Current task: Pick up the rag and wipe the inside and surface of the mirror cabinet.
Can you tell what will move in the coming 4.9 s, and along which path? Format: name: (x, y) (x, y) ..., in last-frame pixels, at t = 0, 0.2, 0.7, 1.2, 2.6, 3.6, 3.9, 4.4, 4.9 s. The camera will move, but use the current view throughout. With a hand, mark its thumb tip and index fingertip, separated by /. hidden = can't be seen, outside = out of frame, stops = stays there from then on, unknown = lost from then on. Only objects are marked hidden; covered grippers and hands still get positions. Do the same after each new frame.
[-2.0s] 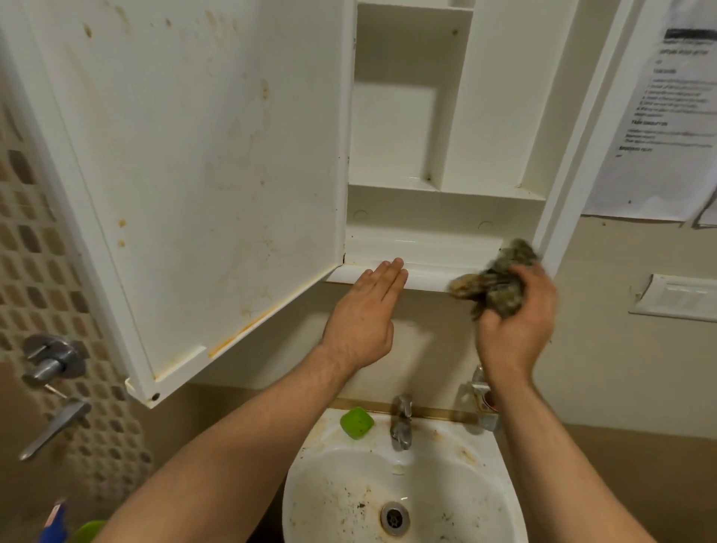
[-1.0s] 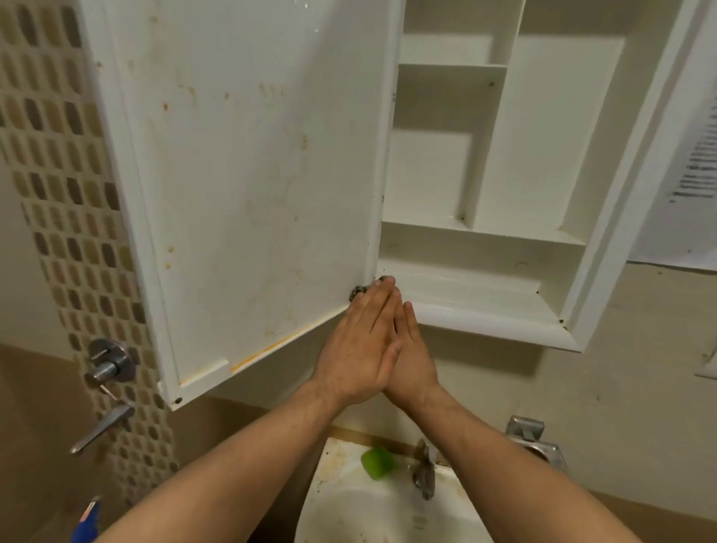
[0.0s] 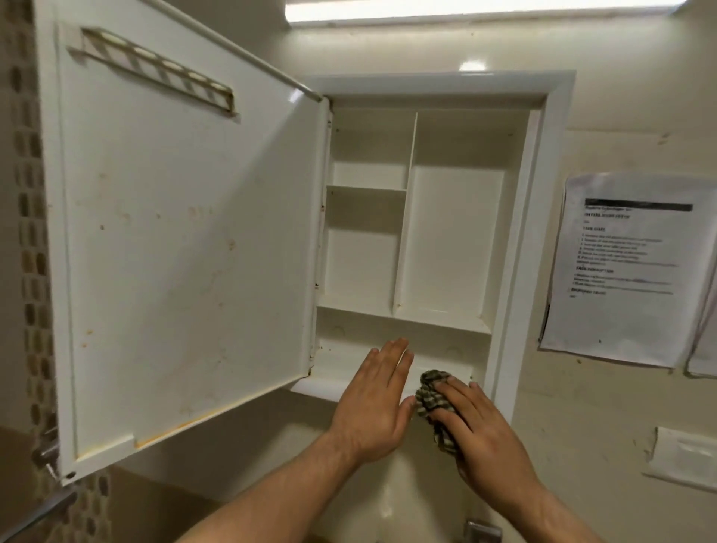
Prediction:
green checkered rag: (435, 403) (411, 351) (324, 274) (271, 89) (277, 112) (202, 289) (282, 178) (142, 145) (197, 145)
white mirrored cabinet door: (202, 235) (202, 235) (202, 235) (213, 247) (213, 250) (206, 248) (209, 249) (221, 249) (219, 246)
left hand: (413, 393)/(408, 349) (394, 361)/(386, 316) (304, 296)/(296, 248) (189, 71)/outside (202, 109)/(147, 12) (204, 103)/(149, 29) (213, 105)/(158, 31) (50, 124)/outside (37, 133)/(30, 70)
right hand: (450, 434)/(433, 407) (428, 380)/(410, 351) (331, 293)/(339, 241) (261, 100)/(301, 85) (261, 144)/(286, 100) (212, 307)/(191, 249) (257, 192)/(300, 161) (109, 173)/(163, 112) (179, 160)/(225, 119)

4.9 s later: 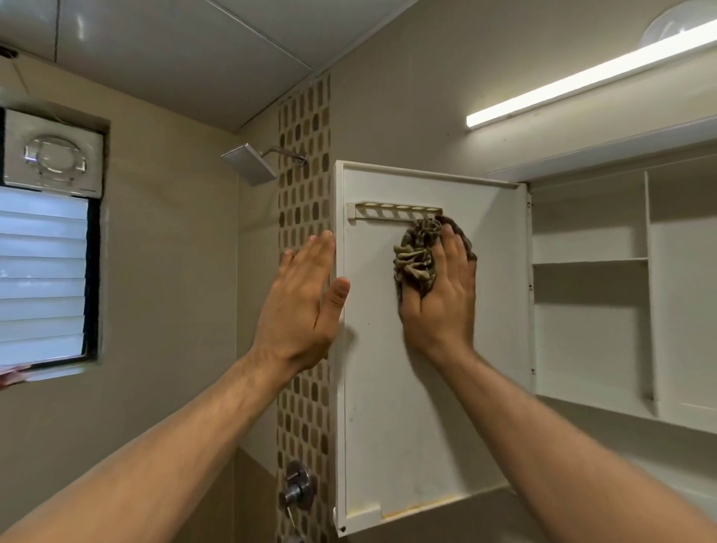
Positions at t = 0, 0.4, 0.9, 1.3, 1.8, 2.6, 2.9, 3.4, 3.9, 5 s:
green checkered rag: (422, 255) (363, 261) (402, 276) (409, 378) (485, 286) (475, 373) (390, 376) (374, 363) (354, 328) outside
white mirrored cabinet door: (437, 336) (438, 340) (447, 335) (448, 331) (441, 325) (438, 320) (439, 318) (443, 316) (446, 313) (434, 318)
left hand: (343, 276)/(332, 233) (314, 263)/(325, 246) (316, 250)/(343, 243) (387, 284)/(338, 244) (381, 338)/(345, 287) (386, 371)/(357, 320) (376, 369)/(333, 323) (378, 379)/(335, 335) (357, 371)/(331, 336) (377, 460)/(327, 421)
right hand: (411, 270)/(441, 230) (366, 286)/(371, 226) (406, 290)/(416, 231) (407, 411)/(420, 333) (479, 309)/(513, 260) (458, 387)/(497, 334) (374, 422)/(385, 345) (352, 405)/(365, 341) (348, 369)/(350, 299) outside/(383, 506)

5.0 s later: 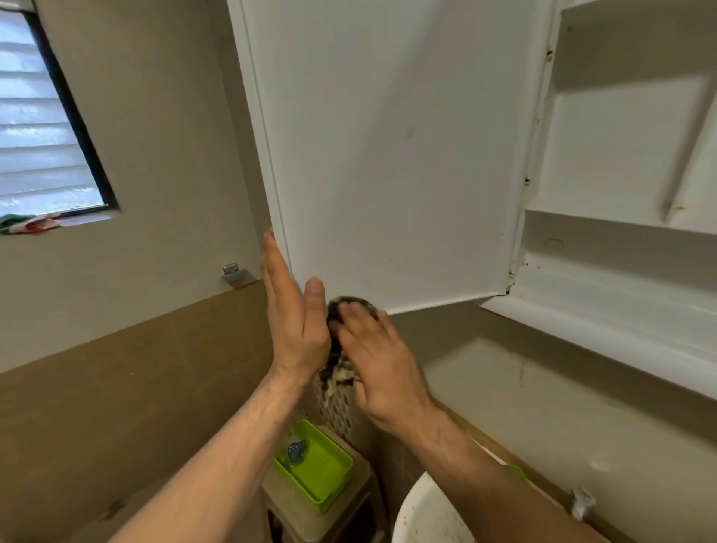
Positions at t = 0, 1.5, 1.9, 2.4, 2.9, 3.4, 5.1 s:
green checkered rag: (339, 347) (444, 309) (403, 318) (321, 364) (303, 443) (341, 415) outside
white mirrored cabinet door: (398, 112) (391, 100) (394, 100) (384, 97) (378, 106) (385, 112) outside
left hand: (316, 271)/(271, 237) (328, 280)/(269, 242) (313, 282)/(276, 241) (272, 264)/(309, 247) (253, 276)/(296, 258) (307, 301)/(323, 280) (716, 288)/(672, 220)
right hand: (359, 369)/(339, 313) (445, 315)/(481, 280) (411, 335)/(433, 299) (333, 378)/(332, 328) (332, 406)/(310, 389) (361, 411)/(360, 356) outside

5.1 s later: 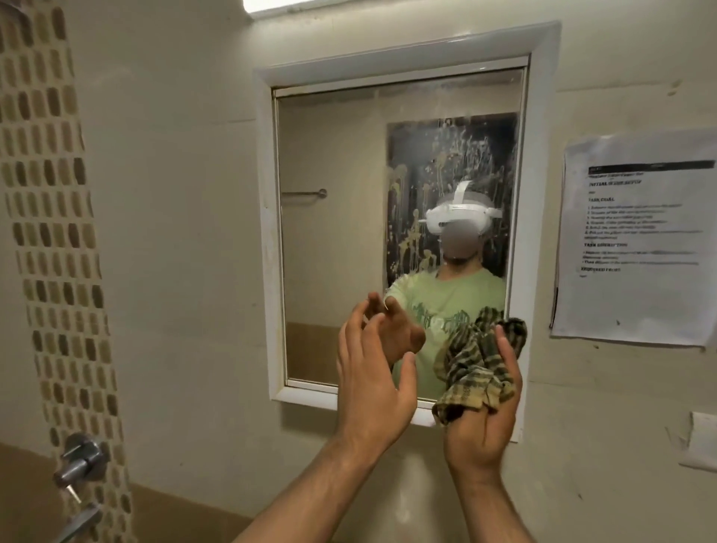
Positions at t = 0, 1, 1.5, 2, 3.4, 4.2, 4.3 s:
green checkered rag: (478, 367) (246, 90) (365, 64) (506, 95) (300, 285) (265, 99) (269, 96)
white mirrored cabinet door: (397, 235) (330, 240) stops
left hand: (411, 354)/(383, 314) (260, 151)/(252, 120) (322, 96)/(313, 44) (347, 87)/(339, 37) (266, 236)/(265, 193) (212, 116)/(219, 87) (245, 122)/(243, 81)
right hand: (478, 380)/(497, 339) (231, 100)/(239, 74) (353, 40)/(372, 63) (501, 12)/(499, 44) (256, 309)/(265, 270) (232, 149)/(242, 95) (240, 154)/(245, 98)

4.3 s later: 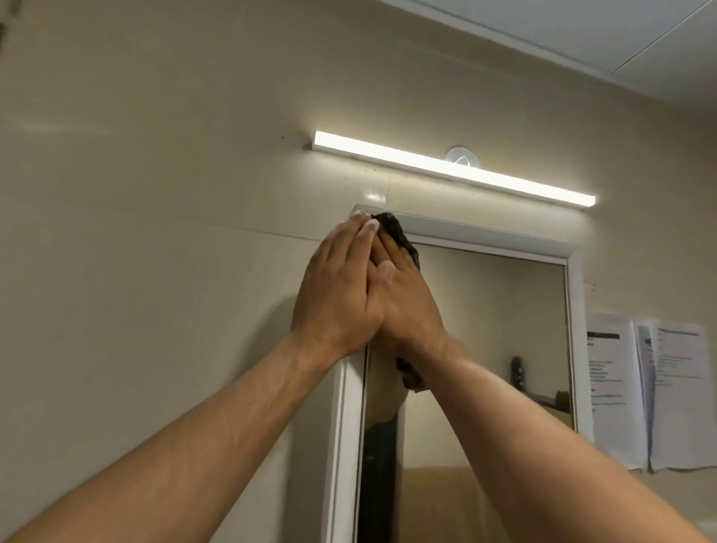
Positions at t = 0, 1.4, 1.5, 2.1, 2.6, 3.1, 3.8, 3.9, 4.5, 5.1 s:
green checkered rag: (395, 237) (518, 280) (462, 251) (462, 242) (510, 269) (557, 321) (562, 393) (500, 410) (429, 440) (423, 529)
left hand: (387, 261)/(373, 217) (408, 282)/(386, 234) (400, 278)/(380, 233) (395, 279)/(375, 232) (411, 285)/(386, 234) (411, 298)/(393, 247) (404, 372)/(379, 317) (402, 373)/(380, 316) (372, 390)/(347, 339) (406, 459)/(392, 394)
right hand: (338, 283)/(352, 227) (503, 274)/(542, 259) (428, 249)/(461, 219) (433, 247)/(444, 218) (480, 252)/(519, 240) (546, 307)/(568, 284) (540, 391)/(575, 367) (472, 434)/(483, 384) (375, 488)/(365, 435) outside/(395, 533)

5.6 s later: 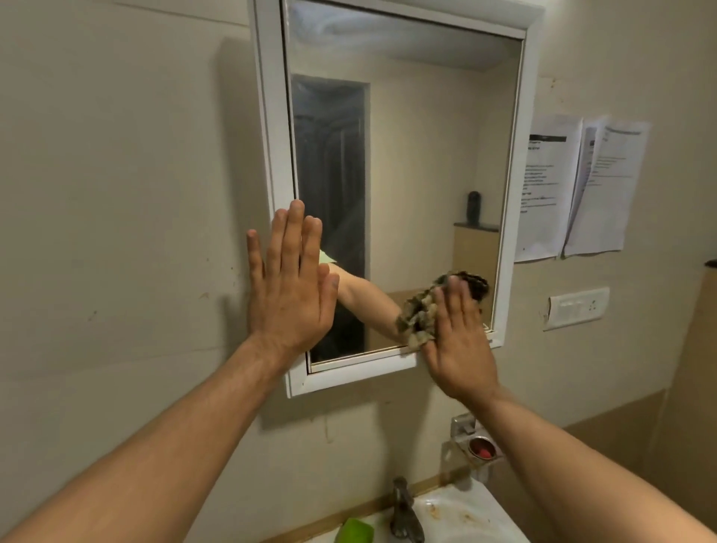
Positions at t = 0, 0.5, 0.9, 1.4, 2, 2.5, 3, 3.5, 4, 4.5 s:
green checkered rag: (435, 309) (326, 370) (454, 344) (471, 245) (404, 191) (412, 134) (500, 193) (465, 338) (339, 425) outside
left hand: (329, 267)/(310, 215) (329, 269)/(313, 216) (354, 296)/(350, 239) (423, 284)/(411, 231) (410, 261)/(381, 193) (376, 242)/(373, 180) (368, 243)/(369, 182) (356, 342)/(350, 281) (326, 438)/(314, 396) outside
right hand: (426, 330)/(445, 286) (290, 410)/(290, 359) (453, 372)/(435, 322) (409, 240)/(427, 195) (347, 216)/(358, 161) (367, 195)/(339, 162) (499, 171)/(531, 159) (483, 337)/(492, 333) (320, 432)/(327, 419) outside

